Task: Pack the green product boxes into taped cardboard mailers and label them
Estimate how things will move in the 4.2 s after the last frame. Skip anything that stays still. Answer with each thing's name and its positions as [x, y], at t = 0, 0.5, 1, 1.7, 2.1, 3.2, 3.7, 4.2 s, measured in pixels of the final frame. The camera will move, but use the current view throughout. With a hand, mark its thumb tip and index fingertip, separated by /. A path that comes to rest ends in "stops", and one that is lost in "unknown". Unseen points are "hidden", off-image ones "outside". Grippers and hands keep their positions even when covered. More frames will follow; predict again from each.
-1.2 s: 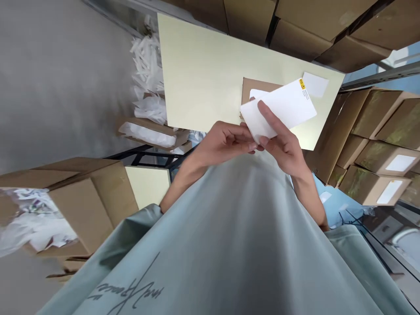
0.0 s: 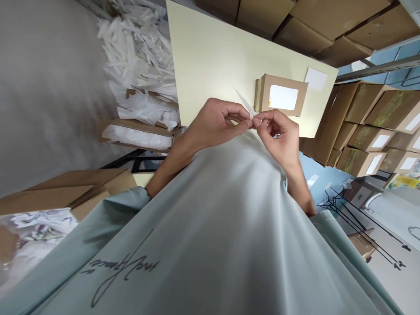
white adhesive shipping label: [246, 104] [281, 99] [295, 110] [306, 97] [306, 106] [292, 111] [287, 94] [281, 98]
left hand: [255, 125]/[252, 126] [188, 80]/[177, 92] [128, 1]/[117, 11] [305, 98]/[287, 103] [311, 106]/[290, 110] [284, 105]/[273, 107] [275, 91]/[270, 90] [272, 95]/[265, 96]
right hand: [253, 119]/[252, 121] [303, 99]/[297, 109] [312, 118]/[305, 125] [299, 118]/[291, 121] [318, 103]/[311, 105] [305, 114]/[305, 118] [299, 94]/[298, 97] [292, 97]/[293, 101]

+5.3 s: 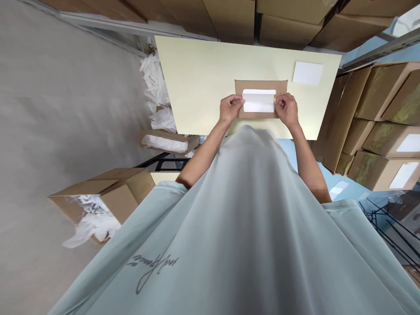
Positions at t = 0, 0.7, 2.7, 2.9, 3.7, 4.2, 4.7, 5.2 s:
white adhesive shipping label: [259, 102] [260, 99] [255, 91] [240, 78] [230, 94] [226, 102] [227, 103] [228, 106]
small taped cardboard mailer: [261, 99] [261, 99] [258, 96] [244, 99] [234, 107] [229, 102] [230, 105] [230, 106]
left hand: [248, 99]/[241, 102] [248, 101]/[237, 98] [243, 116]/[240, 109] [223, 91]/[221, 104] [219, 109]/[220, 102] [210, 116]/[214, 106] stops
right hand: [271, 99]/[273, 103] [270, 94]/[273, 99] [270, 115]/[279, 104] unknown

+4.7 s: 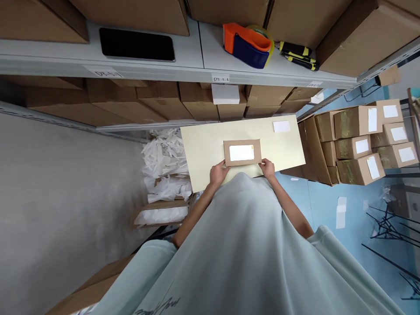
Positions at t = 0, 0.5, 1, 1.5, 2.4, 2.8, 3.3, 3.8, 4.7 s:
white adhesive shipping label: [241, 152] [243, 154] [243, 153] [284, 156] [386, 140] [388, 141] [403, 142] hidden hidden
small taped cardboard mailer: [242, 153] [243, 154] [243, 154] [283, 158] [385, 141] [387, 142] [401, 144] hidden hidden
left hand: [229, 167]/[228, 160] [229, 167]/[227, 161] [229, 168]/[226, 162] [260, 164]/[257, 163] [358, 152]/[347, 141] [360, 151]/[350, 144] [356, 159]/[351, 155] [273, 276]/[265, 258] outside
right hand: [260, 164]/[259, 163] [261, 166]/[258, 164] [256, 168]/[254, 162] [286, 172]/[285, 171] [402, 146]/[381, 146] [393, 148]/[377, 145] [372, 152]/[365, 146] [279, 244]/[265, 231] outside

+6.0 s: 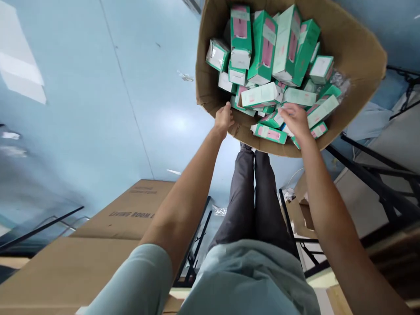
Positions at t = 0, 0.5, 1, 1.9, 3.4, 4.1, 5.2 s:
green and pink product box: [259, 94] [258, 95] [281, 140] outside outside outside outside
left hand: [231, 101]/[232, 108] [240, 101]/[240, 103] [258, 136]/[254, 129] outside outside outside outside
right hand: [275, 108]/[278, 105] [262, 92]/[270, 79] [303, 144]/[298, 139] outside outside outside outside

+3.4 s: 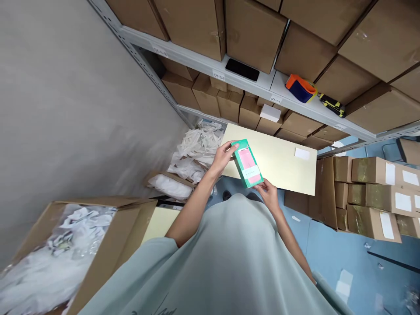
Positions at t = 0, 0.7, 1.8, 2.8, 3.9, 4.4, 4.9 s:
green and pink product box: [247, 164] [271, 148] [274, 145] [275, 150] [274, 157] stops
left hand: [239, 145]/[240, 143] [270, 136]/[262, 125] [273, 164]/[262, 152] [271, 169]/[260, 161] [265, 173]/[258, 167] [266, 176]/[262, 169] [269, 177]/[257, 169]
right hand: [254, 185]/[255, 179] [269, 165]/[273, 153] [272, 147]/[283, 133] [274, 151]/[285, 139] [273, 157]/[281, 142] [274, 159]/[280, 142] [268, 158]/[279, 143]

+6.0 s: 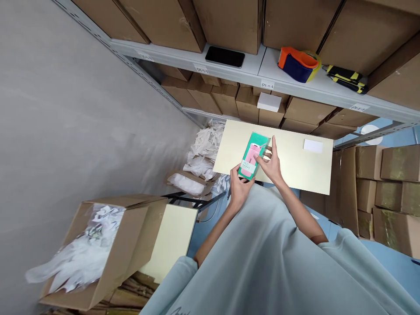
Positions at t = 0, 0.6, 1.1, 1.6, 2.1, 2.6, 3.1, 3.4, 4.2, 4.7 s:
green and pink product box: [254, 156] [263, 154] [264, 149] [265, 157] [259, 154] [255, 156] [267, 150] [253, 147] [228, 131] [228, 131]
left hand: [256, 178]/[243, 165] [242, 168]/[242, 170] [247, 160]/[248, 157] [247, 154]/[249, 150] [259, 151]/[253, 142] [257, 144]/[252, 138] [265, 177]/[254, 157] [249, 166]/[240, 159] [232, 145]/[228, 145] [211, 172]/[210, 175]
right hand: [254, 154]/[273, 135] [268, 148]/[273, 138] [266, 159]/[268, 146] [263, 171]/[267, 156] [270, 144]/[266, 151] [261, 161]/[254, 167] unknown

